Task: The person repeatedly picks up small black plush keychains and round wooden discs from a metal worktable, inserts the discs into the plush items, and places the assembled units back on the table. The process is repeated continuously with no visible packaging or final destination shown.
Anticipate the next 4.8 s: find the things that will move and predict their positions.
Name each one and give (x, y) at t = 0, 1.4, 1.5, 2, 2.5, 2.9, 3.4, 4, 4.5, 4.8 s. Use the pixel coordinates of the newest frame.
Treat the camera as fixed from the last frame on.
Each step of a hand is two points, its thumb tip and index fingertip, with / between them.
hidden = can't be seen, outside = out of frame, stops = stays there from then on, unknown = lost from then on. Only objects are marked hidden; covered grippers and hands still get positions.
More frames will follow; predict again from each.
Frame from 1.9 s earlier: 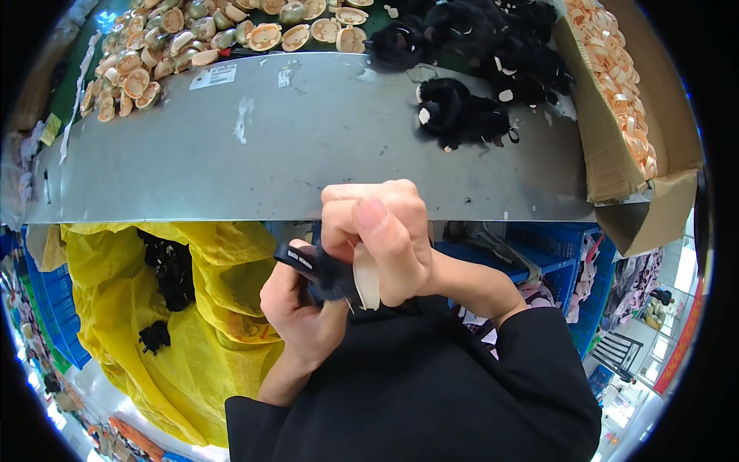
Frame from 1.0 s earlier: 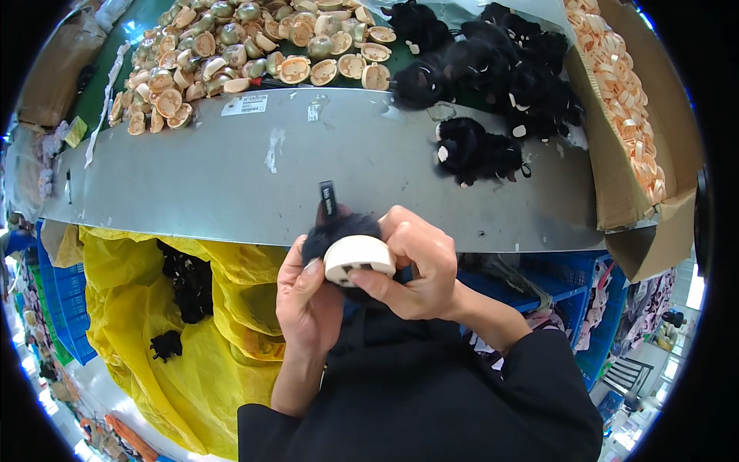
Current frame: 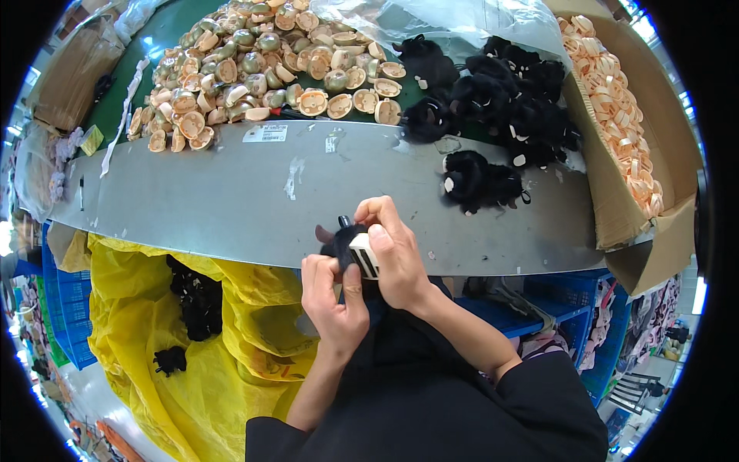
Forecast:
black plush keychain: (427, 119) (427, 119) (427, 119) (427, 119) (421, 119) (431, 117) (376, 191) (372, 271) (362, 282) (369, 292)
gold domed round disc: hidden hidden hidden (442, 37) (444, 123) (441, 170) (432, 209) (427, 263) (422, 260) (420, 255)
left hand: (357, 265)/(346, 278) (198, 357)/(185, 351) (213, 344)/(199, 335) (260, 295)/(247, 284) (303, 270)/(294, 258) (346, 273)/(326, 233) (344, 269)/(310, 219) (376, 290)/(345, 255) (358, 305)/(334, 254) (350, 299)/(355, 261)
right hand: (372, 231)/(364, 232) (229, 110)/(231, 85) (226, 105)/(236, 82) (409, 47)/(404, 48) (428, 132)/(436, 126) (421, 168)/(428, 152) (418, 211)/(406, 194) (395, 269)/(404, 258) (393, 262)/(401, 263) (389, 256)/(398, 268)

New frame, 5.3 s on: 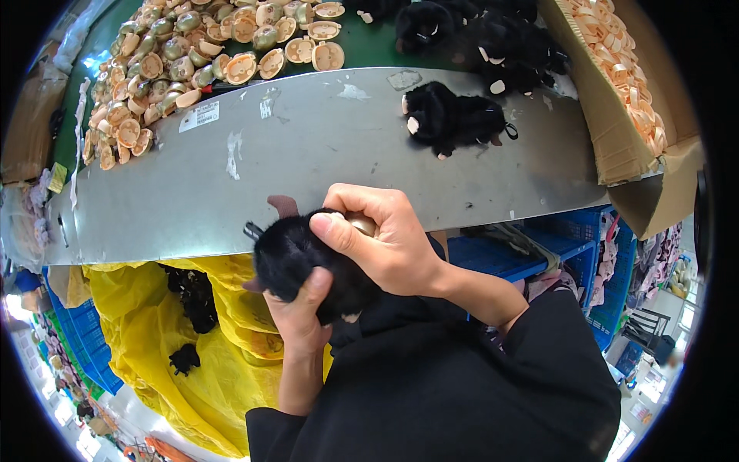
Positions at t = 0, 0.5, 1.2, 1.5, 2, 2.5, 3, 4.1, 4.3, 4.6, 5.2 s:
black plush keychain: (309, 263) (320, 272) (332, 277) (321, 277) (262, 265) (272, 274) (272, 266) (318, 264) (303, 248) (300, 239) (290, 236)
gold domed round disc: (360, 225) (374, 224) (360, 218) (356, 223) (312, 255) (316, 247) (293, 243) (324, 205) (333, 218) (338, 225) (312, 211)
left hand: (331, 276)/(293, 217) (317, 288)/(293, 223) (338, 291)/(330, 263) (353, 286)/(334, 256) (275, 260)/(245, 211) (275, 270)/(246, 230) (284, 265)/(273, 252) (318, 285)/(317, 244) (314, 264)/(305, 234) (318, 240)/(310, 221) (315, 230)/(299, 225)
right hand: (317, 223)/(337, 238) (331, 229)/(349, 233) (322, 227)/(339, 224) (322, 227)/(328, 216) (306, 237)/(295, 233) (290, 258)/(281, 234) (279, 240)/(273, 211) (303, 220)/(303, 200) (319, 216)/(314, 202) (315, 243)/(327, 191) (307, 203)/(301, 176)

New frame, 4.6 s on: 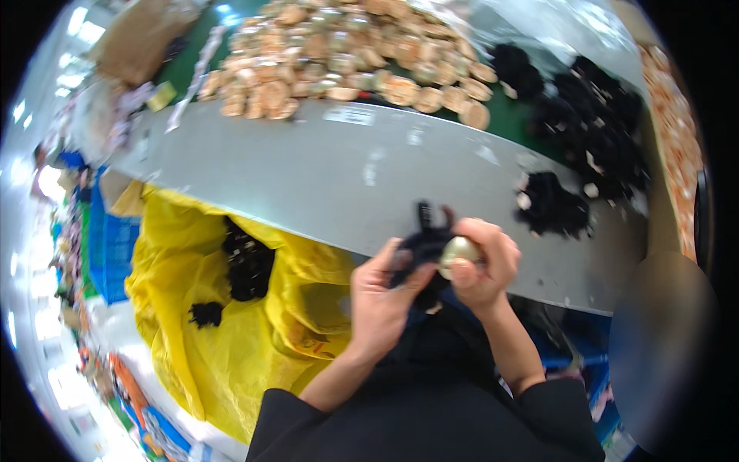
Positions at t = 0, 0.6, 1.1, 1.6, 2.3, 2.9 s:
black plush keychain: (423, 256) (408, 250) (420, 283) (400, 305) (412, 313) (418, 304)
gold domed round disc: (460, 256) (433, 239) (452, 295) (400, 327) hidden hidden
left hand: (431, 263)/(428, 246) (429, 254)/(414, 245) (426, 298)/(425, 271) (387, 318)/(398, 279) (415, 341)/(394, 312) (417, 336)/(396, 295)
right hand: (442, 263)/(455, 228) (434, 230)/(432, 207) (462, 311)/(422, 260) (387, 336)/(414, 313) (401, 355)/(426, 320) (404, 345)/(418, 307)

